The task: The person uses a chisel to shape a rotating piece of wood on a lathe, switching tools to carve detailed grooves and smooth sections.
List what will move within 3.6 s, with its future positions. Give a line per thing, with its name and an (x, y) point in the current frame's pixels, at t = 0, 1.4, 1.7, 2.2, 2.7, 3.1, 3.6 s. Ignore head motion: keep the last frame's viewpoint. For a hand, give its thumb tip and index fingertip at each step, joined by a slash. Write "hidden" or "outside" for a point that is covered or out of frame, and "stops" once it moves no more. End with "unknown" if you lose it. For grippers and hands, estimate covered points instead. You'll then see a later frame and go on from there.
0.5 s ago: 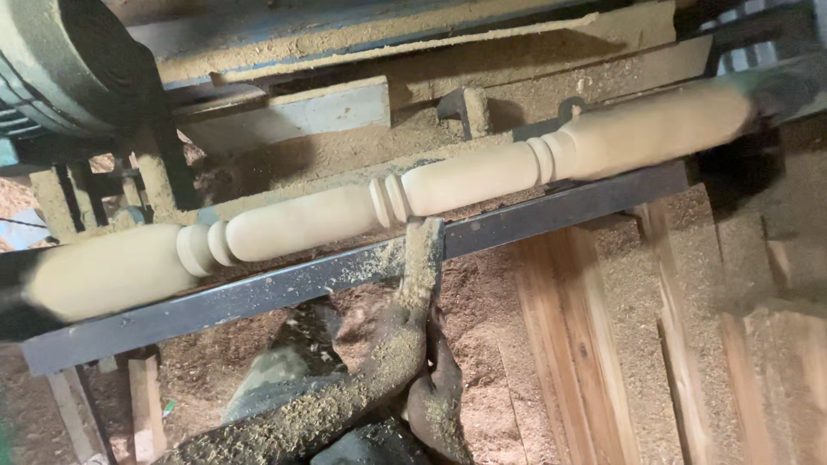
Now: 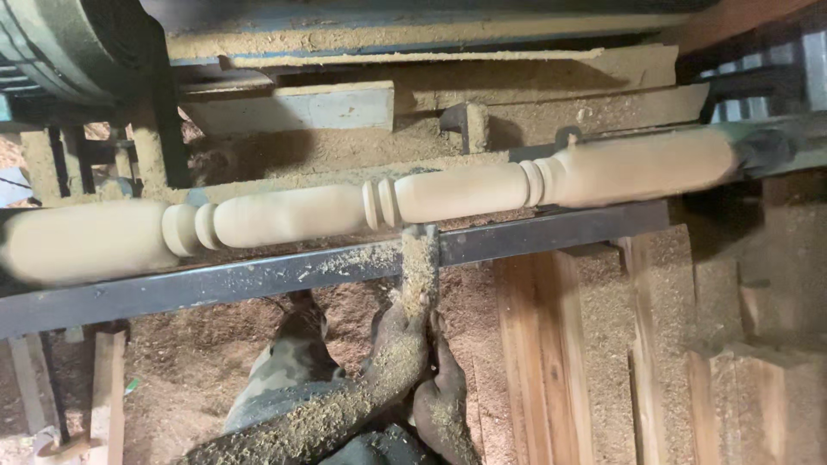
sawdust-covered flat metal chisel: (417, 284) (411, 262) (407, 270) (405, 281) (405, 283) (409, 277) (421, 262)
left hand: (398, 318)/(411, 303) (370, 258)/(393, 269) (372, 260)/(391, 275) (372, 261)/(393, 290) (374, 266)/(394, 288) (372, 263)/(400, 272) (385, 260)/(410, 271)
right hand: (417, 375)/(436, 324) (445, 298)/(440, 265) (433, 314)/(434, 282) (415, 332)/(425, 299) (423, 340)/(431, 309) (432, 322)/(434, 288) (455, 296)/(450, 263)

